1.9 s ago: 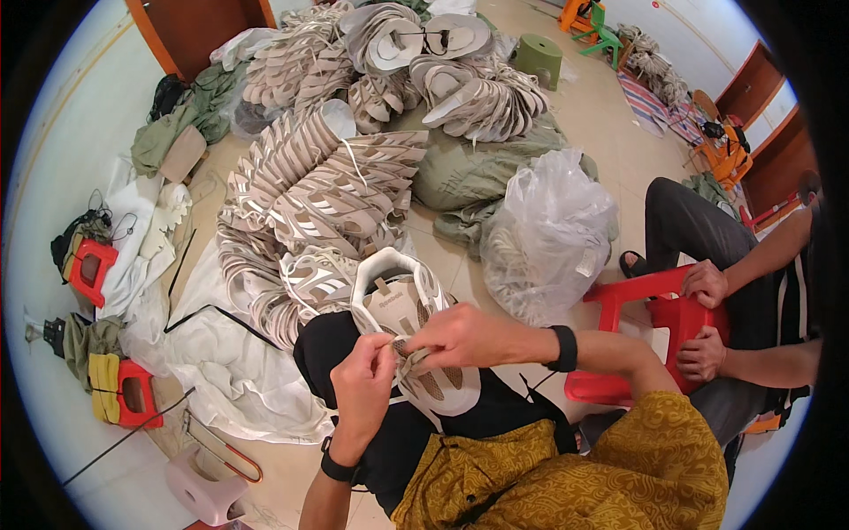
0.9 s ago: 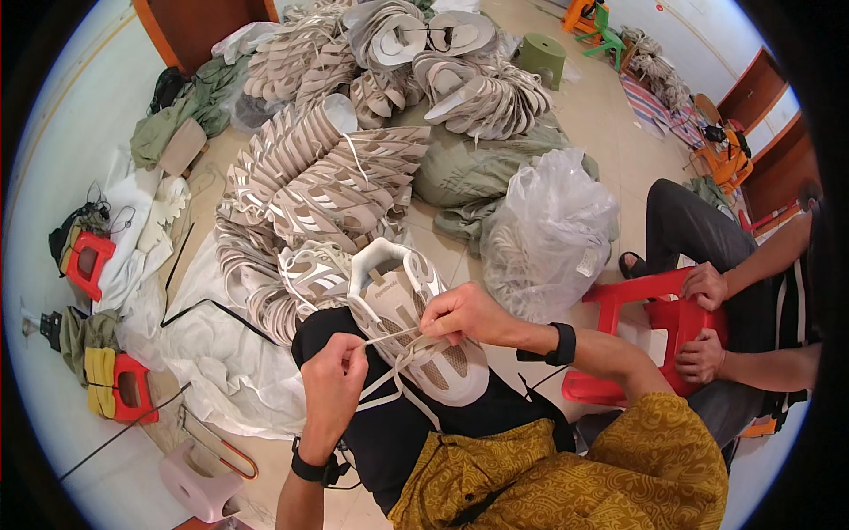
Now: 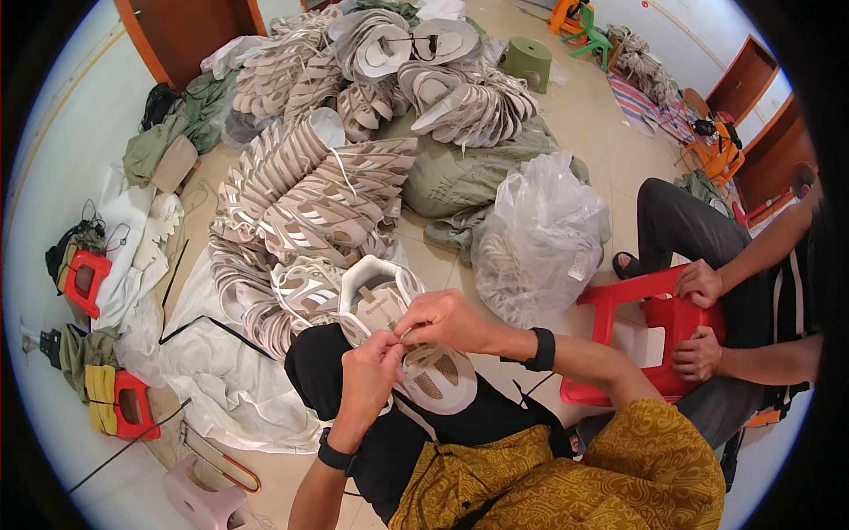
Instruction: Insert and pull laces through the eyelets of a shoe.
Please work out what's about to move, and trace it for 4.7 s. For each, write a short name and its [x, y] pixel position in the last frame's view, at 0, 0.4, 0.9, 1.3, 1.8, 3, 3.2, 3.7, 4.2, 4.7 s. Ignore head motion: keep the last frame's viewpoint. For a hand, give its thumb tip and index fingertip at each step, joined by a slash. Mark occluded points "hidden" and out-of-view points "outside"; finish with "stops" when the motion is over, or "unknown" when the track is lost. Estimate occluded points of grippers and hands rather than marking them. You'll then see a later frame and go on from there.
cream flat shoelace: [402, 354] [401, 359] [391, 375] [392, 371] [391, 356] [414, 346] [412, 352] [404, 359] [405, 352] [410, 351]
left hand: [400, 348]/[400, 345] [397, 343]/[398, 342] [390, 352]/[394, 350] [397, 356]/[400, 346] [397, 343]/[395, 338] [152, 451]/[158, 449] [173, 423]/[164, 422] [398, 378]/[388, 367] [294, 406]/[292, 406] [314, 395]/[309, 389]
right hand: [410, 341]/[405, 332] [414, 354]/[407, 348] [388, 368]/[373, 365] [377, 352]/[349, 340] [400, 361]/[385, 337] [557, 159]/[554, 156] [485, 235]/[478, 226] [418, 339]/[415, 336] [465, 258]/[463, 256] [510, 209]/[505, 207]

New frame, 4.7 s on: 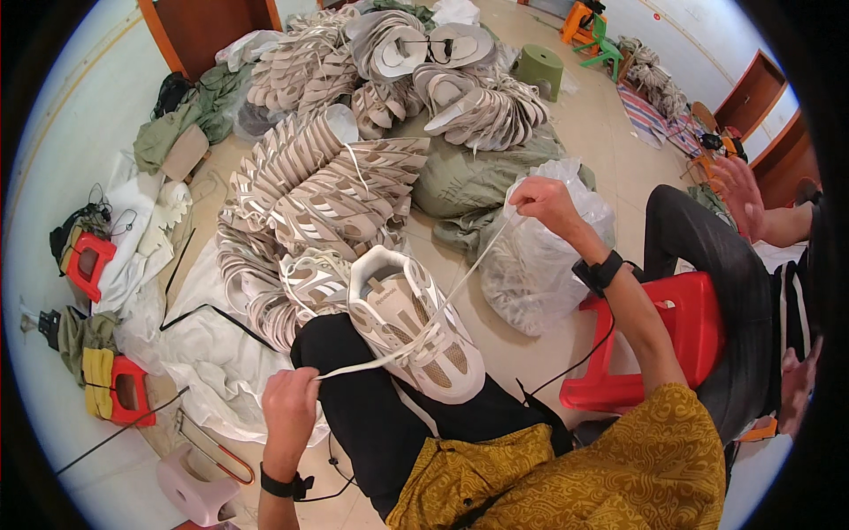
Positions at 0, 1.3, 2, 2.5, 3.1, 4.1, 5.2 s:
cream flat shoelace: [418, 342] [407, 337] [402, 346] [396, 341] [403, 342] [412, 342] [401, 334]
left hand: [319, 383]/[315, 377] [387, 342]/[389, 342] [405, 370]/[402, 363] [380, 351]/[381, 347] [383, 358]/[371, 322] [370, 356]/[364, 337] [423, 348]/[420, 354]
right hand: [519, 209]/[514, 207] [419, 341]/[411, 328] [425, 357]/[413, 349] [411, 341]/[414, 332] [406, 344]/[397, 335] [441, 329]/[437, 330] [439, 334]/[437, 328]

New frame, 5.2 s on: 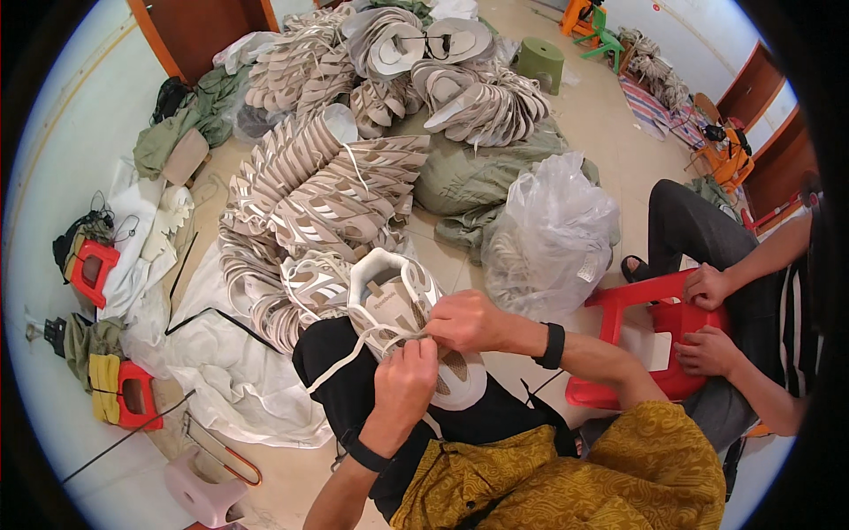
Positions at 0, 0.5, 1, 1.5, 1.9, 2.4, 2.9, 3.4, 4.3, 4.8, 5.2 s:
cream flat shoelace: [402, 338] [418, 338] [411, 342] [412, 344] [419, 337] [417, 335] [417, 334] [417, 343] [417, 336] [420, 332] [416, 341]
left hand: [425, 352]/[422, 358] [387, 346]/[389, 321] [391, 347]/[392, 342] [354, 364]/[361, 356] [354, 370]/[361, 361] [344, 374]/[348, 361] [321, 390]/[327, 374] [344, 359]/[349, 345] [344, 340]/[348, 328] [313, 316]/[313, 307] [367, 333]/[370, 312]
right hand: [441, 337]/[438, 331] [452, 322]/[449, 318] [427, 326]/[421, 325] [429, 332]/[420, 331] [444, 289]/[439, 284] [454, 273]/[445, 270] [457, 274]/[451, 276] [451, 275]/[441, 277] [451, 255]/[442, 257] [446, 250]/[436, 253] [439, 333]/[436, 329]

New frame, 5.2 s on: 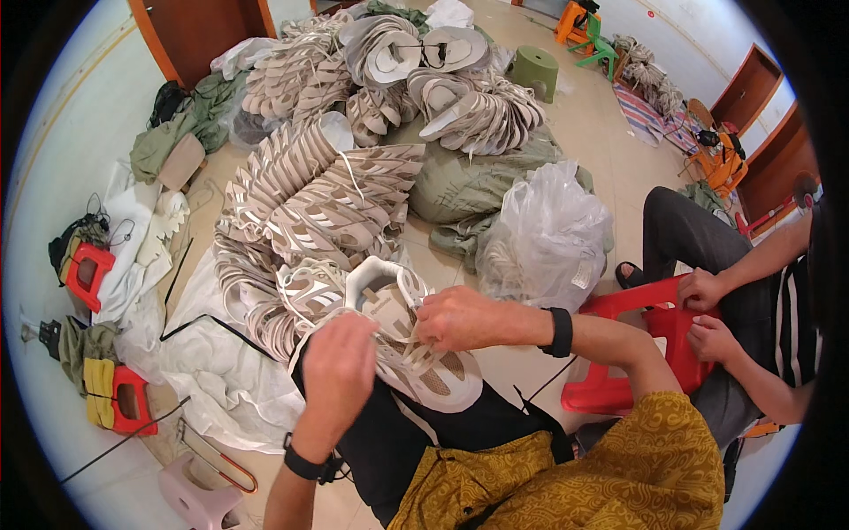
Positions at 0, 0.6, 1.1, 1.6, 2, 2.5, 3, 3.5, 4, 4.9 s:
cream flat shoelace: [411, 348] [411, 357] [417, 350] [422, 348] [427, 354] [428, 351] [423, 341] [416, 349] [402, 346] [412, 342]
left hand: [362, 340]/[366, 319] [397, 364]/[401, 340] [424, 380]/[410, 343] [427, 382]/[413, 345] [425, 381]/[411, 345] [419, 381]/[411, 347] [399, 337]/[400, 322] [390, 349]/[389, 343] [294, 368]/[293, 360] [289, 369]/[291, 357]
right hand: [434, 340]/[431, 336] [437, 354]/[438, 350] [438, 364]/[435, 363] [447, 355]/[441, 351] [456, 388]/[450, 377] [459, 346]/[451, 338] [437, 314]/[427, 307] [423, 327]/[416, 324] [419, 325]/[417, 324] [453, 290]/[427, 268]

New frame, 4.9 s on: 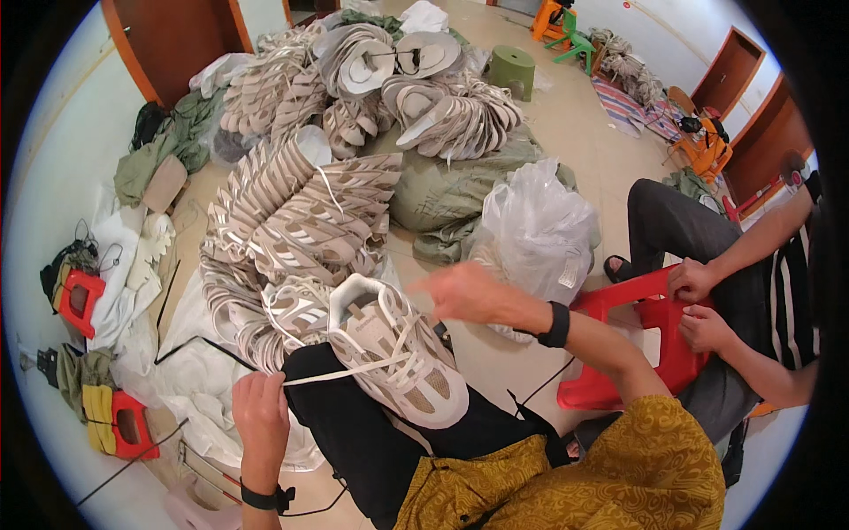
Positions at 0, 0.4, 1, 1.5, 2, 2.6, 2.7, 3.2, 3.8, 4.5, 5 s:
cream flat shoelace: [397, 358] [399, 358] [403, 355] [381, 324] [381, 356] [417, 364] [400, 363] [404, 358] stops
left hand: [279, 390]/[279, 379] [264, 381]/[266, 366] [275, 340]/[277, 313] [305, 290]/[319, 253] [279, 298]/[296, 270] [191, 364]/[202, 335] [169, 388]/[174, 361] [146, 411]/[150, 387] [146, 421]/[149, 399] [135, 433]/[141, 414] [144, 448]/[147, 432]
right hand: [435, 303]/[408, 283] [429, 318]/[405, 301] [421, 299]/[415, 295] [402, 360]/[404, 355] [404, 410]/[401, 403] [598, 208]/[603, 187] [550, 180]/[545, 167] [470, 272]/[452, 256] [504, 225]/[497, 221] [443, 347]/[433, 340] [490, 216]/[475, 200]

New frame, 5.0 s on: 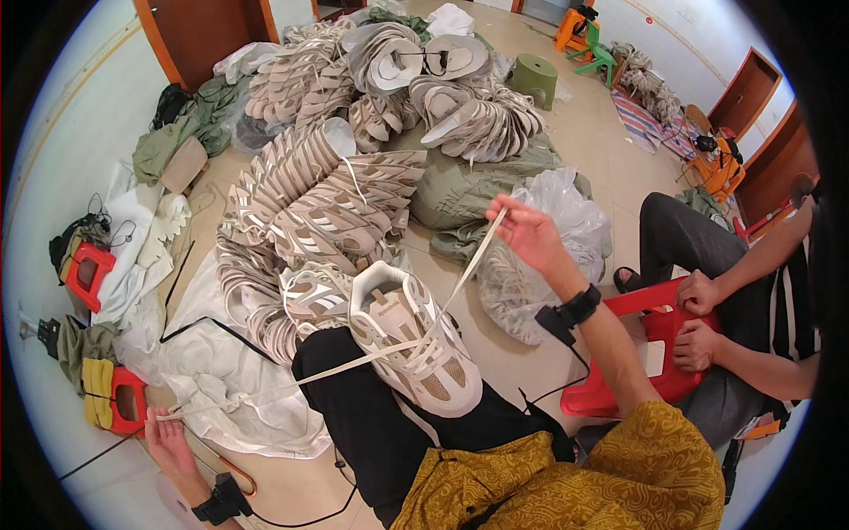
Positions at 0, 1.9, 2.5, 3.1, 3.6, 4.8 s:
cream flat shoelace: [423, 343] [408, 352] stops
left hand: [144, 420]/[149, 405] [261, 387]/[256, 366] [376, 359]/[376, 353] [385, 368]/[383, 364] [384, 363]/[382, 361] [392, 366]/[393, 345]
right hand: [513, 213]/[499, 197] [467, 294]/[437, 261] [410, 334]/[403, 324] [413, 351]/[413, 346] stops

